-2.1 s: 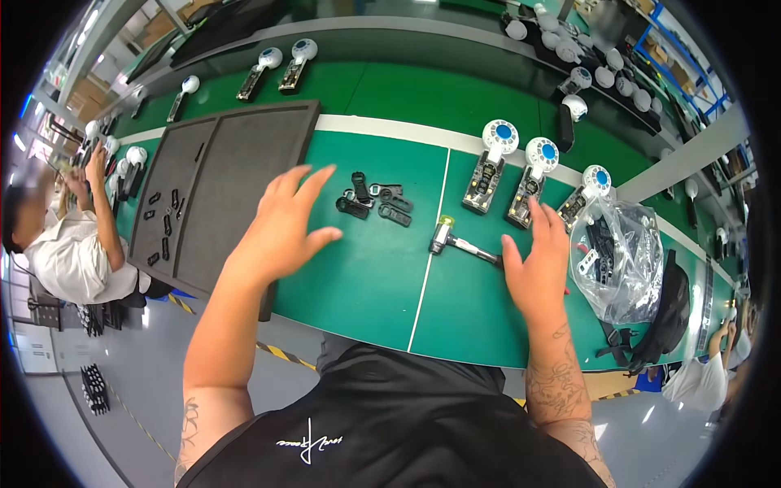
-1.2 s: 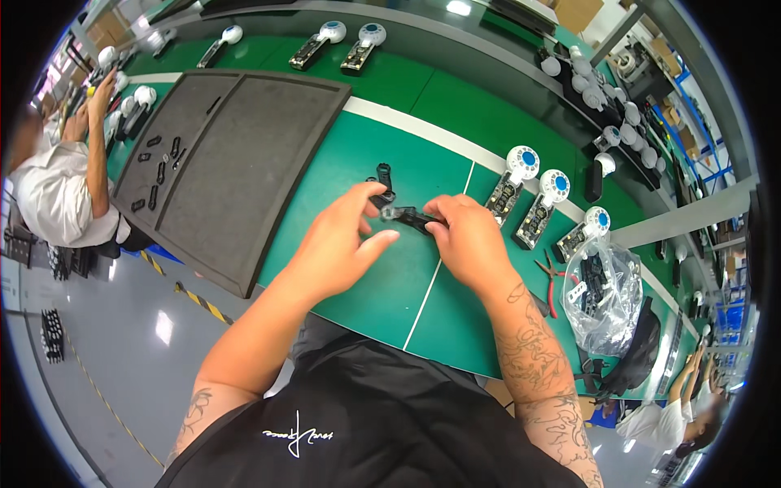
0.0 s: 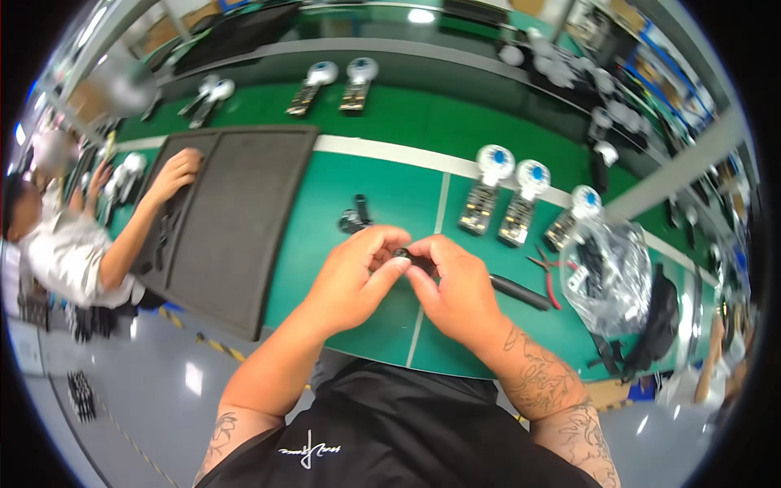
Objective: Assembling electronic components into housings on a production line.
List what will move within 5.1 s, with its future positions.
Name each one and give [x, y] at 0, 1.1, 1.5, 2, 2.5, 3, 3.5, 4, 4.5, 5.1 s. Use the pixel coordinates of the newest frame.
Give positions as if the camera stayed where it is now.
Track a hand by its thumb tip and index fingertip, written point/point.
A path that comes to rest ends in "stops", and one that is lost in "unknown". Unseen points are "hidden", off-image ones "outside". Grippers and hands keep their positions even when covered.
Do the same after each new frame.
small mallet with yellow tip: [500, 284] [500, 284] [500, 284] [467, 269] [506, 305] [510, 278] [498, 287] [446, 239] [477, 286] [495, 300]
handheld fan with white head: [486, 188] [450, 203] [444, 221] [397, 193] [389, 191] [381, 197] [373, 201] [397, 212] [388, 204] [394, 136]
handheld fan with white head: [358, 85] [358, 85] [358, 85] [358, 85] [358, 85] [358, 85] [358, 85] [358, 85] [358, 85] [513, 110]
black plastic cover plate: [412, 259] [476, 259] [434, 257] [394, 225] [390, 227] [383, 230] [380, 233] [394, 241] hidden hidden
left hand: [400, 266]/[404, 248] [445, 275]/[446, 212] [432, 281]/[427, 216] [399, 257]/[403, 206] [393, 261]/[401, 208] [387, 262]/[392, 208] [387, 274]/[385, 199] [399, 257]/[402, 215] [380, 235]/[393, 216] [385, 149]/[389, 156]
right hand: [419, 271]/[420, 252] [481, 270]/[489, 234] [436, 268]/[443, 241] [465, 268]/[470, 241] [464, 271]/[461, 234] [459, 279]/[460, 240] [464, 284]/[467, 246] [467, 256]/[451, 222] [479, 287]/[476, 266] [506, 138]/[520, 139]

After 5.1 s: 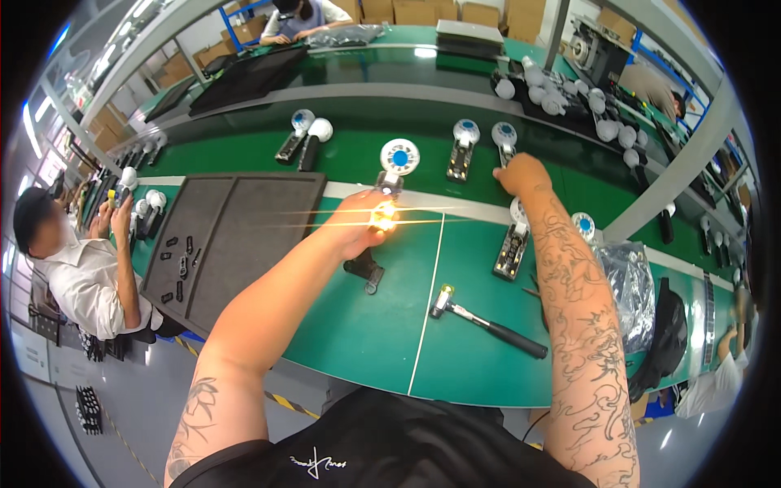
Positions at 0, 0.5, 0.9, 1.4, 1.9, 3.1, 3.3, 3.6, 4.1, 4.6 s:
small mallet with yellow tip: [481, 323] [481, 323] [481, 323] [481, 323] [481, 323] [453, 306] [467, 309] [507, 371] [413, 297] [410, 287]
handheld fan with white head: [392, 185] [413, 113] [602, 195] stops
handheld fan with white head: [506, 146] [525, 135] [306, 165] [278, 265] [364, 247] [365, 255] [368, 251] [368, 249] [365, 255] [372, 264]
black plastic cover plate: [373, 281] [373, 281] [373, 281] [382, 294] [402, 302] [368, 284] [375, 282] [377, 284] [375, 287] [379, 296]
left hand: [387, 196]/[392, 201] [406, 102]/[408, 120] [328, 198]/[335, 183] [309, 297]/[298, 271] [383, 296]/[372, 253] [376, 314]/[378, 257] [377, 315]/[384, 256] [384, 317]/[387, 257] [380, 321]/[379, 258] [380, 324]/[381, 257]
right hand: [503, 174]/[516, 173] [526, 162]/[539, 163] [389, 250]/[391, 218] [393, 290]/[384, 276] [403, 301]/[403, 286] [455, 313]/[458, 290] [471, 325]/[475, 307] [450, 330]/[447, 304] [430, 318]/[413, 286] [424, 304]/[412, 275]

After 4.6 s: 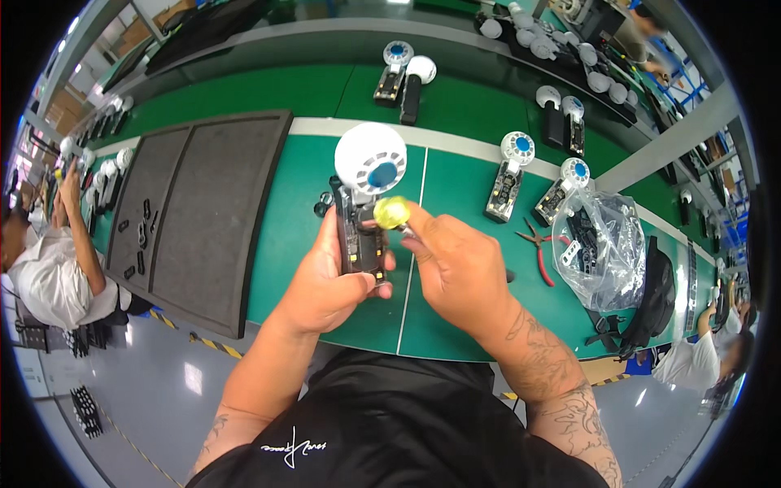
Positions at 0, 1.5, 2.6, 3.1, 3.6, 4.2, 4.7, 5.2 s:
small mallet with yellow tip: [410, 232] [451, 245] hidden hidden hidden [507, 283] [507, 283] [546, 255]
handheld fan with white head: [365, 204] [408, 73] [468, 90] stops
handheld fan with white head: [510, 174] [510, 174] [284, 188] [275, 173] [337, 169] [356, 187] [376, 194] [355, 191]
black plastic cover plate: [343, 190] [343, 190] [343, 190] [342, 171] [375, 214] [393, 230] [382, 234] [360, 228]
left hand: [370, 277]/[366, 197] [380, 89]/[370, 88] [313, 206]/[314, 187] [299, 186]/[296, 174] [352, 212]/[340, 181] [374, 255]/[374, 193] [377, 264]/[368, 193] [366, 265]/[364, 189]
right hand: [419, 251]/[406, 217] [437, 257]/[438, 231] [360, 195]/[368, 181] [354, 170]/[370, 165] [374, 235]/[384, 219] [399, 253]/[399, 211] [398, 252]/[403, 228] [490, 272]/[488, 247]

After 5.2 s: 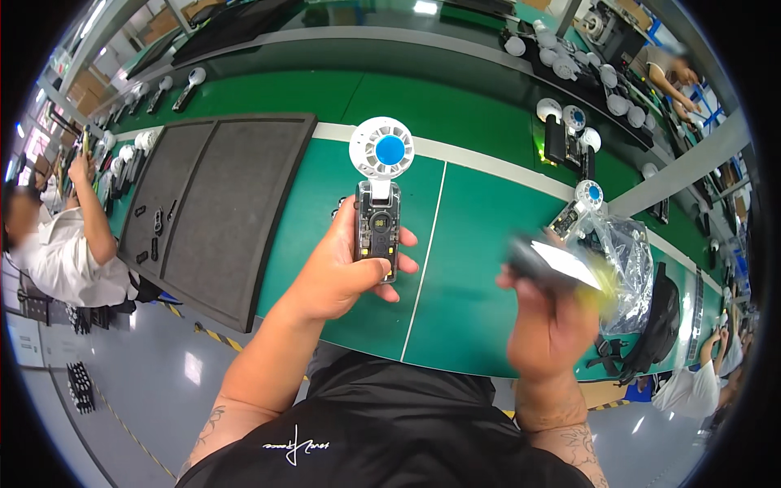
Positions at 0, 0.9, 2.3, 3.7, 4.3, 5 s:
small mallet with yellow tip: [555, 271] [434, 242] [461, 252] [441, 281] stops
handheld fan with white head: [379, 199] [380, 222] [454, 150] [559, 157] stops
handheld fan with white head: [578, 207] [578, 207] [578, 207] [490, 193] [234, 210] [310, 188]
black plastic cover plate: [381, 234] [377, 246] [416, 175] hidden hidden hidden
black plastic cover plate: [357, 206] [357, 206] [357, 206] [357, 206] [359, 214] [357, 231]
left hand: [384, 270]/[387, 199] [381, 261]/[384, 206] [417, 171]/[424, 160] [468, 280]/[474, 250] [251, 227]/[246, 199] [338, 234]/[329, 198]
right hand: [501, 284]/[501, 260] [449, 261]/[437, 227] [449, 275]/[452, 243] [512, 258]/[533, 216] [365, 228]/[369, 207] [362, 247]/[363, 230]

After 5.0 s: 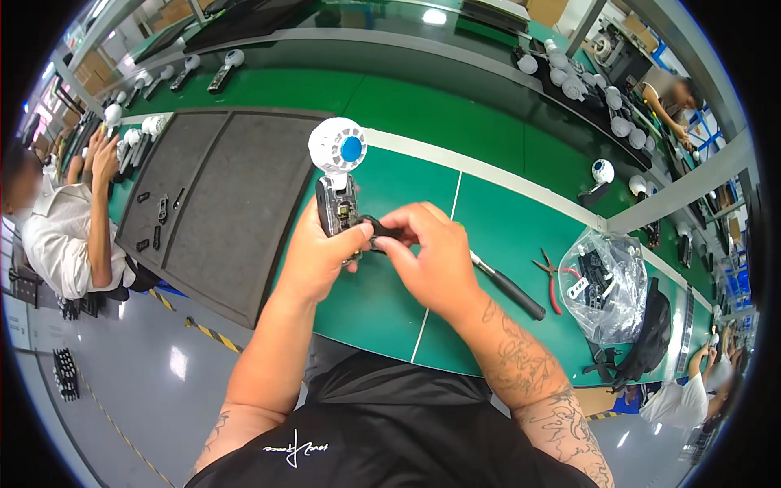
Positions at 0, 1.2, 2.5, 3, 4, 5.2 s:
small mallet with yellow tip: [494, 276] [494, 276] [497, 244] [439, 232] [459, 259] [468, 250]
handheld fan with white head: [338, 185] [426, 203] [430, 183] [431, 193] [442, 186] [388, 230]
black plastic cover plate: [383, 231] [418, 239] [408, 220] [412, 239] [407, 219] [379, 241]
left hand: [365, 232]/[356, 197] [416, 271]/[423, 211] [407, 267]/[406, 194] [413, 257]/[417, 196] [411, 225]/[427, 197] [382, 269]/[396, 212]
right hand: [388, 246]/[390, 230] [440, 260]/[447, 234] [500, 269]/[503, 230] [468, 251]/[451, 218] [463, 271]/[459, 247] [473, 260]/[475, 245]

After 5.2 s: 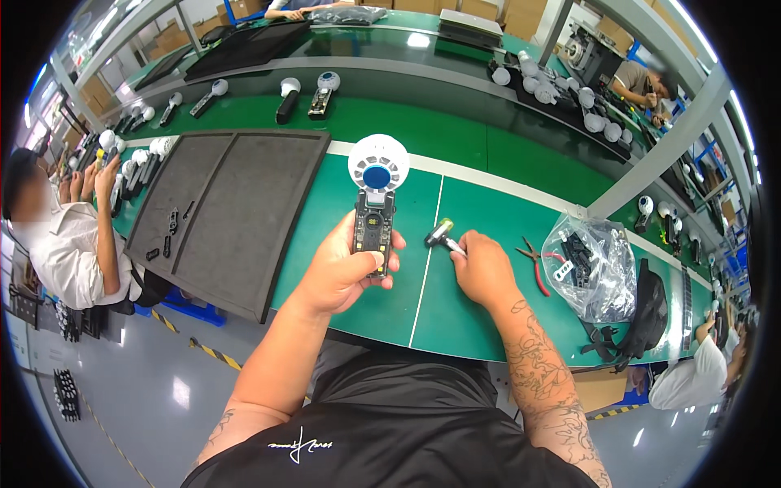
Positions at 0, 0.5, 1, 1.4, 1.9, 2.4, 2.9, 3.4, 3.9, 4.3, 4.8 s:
small mallet with yellow tip: [456, 248] [427, 253] [460, 253] [451, 247] [483, 263] [483, 263] [483, 263] [455, 250] [499, 309] [412, 257] [449, 244]
handheld fan with white head: [376, 205] [371, 176] [425, 134] [477, 114] stops
handheld fan with white head: [322, 94] [322, 94] [322, 94] [345, 93] [239, 161] [371, 187] [404, 197] [400, 198] [385, 184] [371, 189] [358, 196]
black plastic cover plate: [372, 234] [389, 225] [408, 172] hidden hidden hidden hidden hidden hidden hidden hidden
black plastic cover plate: hidden hidden [370, 247] [370, 247] [370, 238] [442, 237] [404, 236] [392, 240] [387, 230] [377, 232] [362, 237]
left hand: [376, 258]/[386, 210] [376, 262]/[391, 199] [409, 164]/[411, 172] [344, 113]/[329, 111] [257, 204]/[273, 189] [377, 250]/[376, 213] [402, 269]/[388, 210] [394, 267]/[396, 219] [389, 261]/[393, 211] [380, 263]/[380, 213] [364, 247]/[369, 216]
right hand: [461, 255]/[462, 241] [457, 274]/[451, 253] [459, 262]/[455, 243] [444, 261]/[444, 238] [376, 251]/[381, 240] [442, 245]/[424, 226] [404, 255]/[407, 234] [448, 252]/[451, 230] [454, 261]/[440, 236] [435, 266]/[411, 236] [447, 253]/[435, 227]

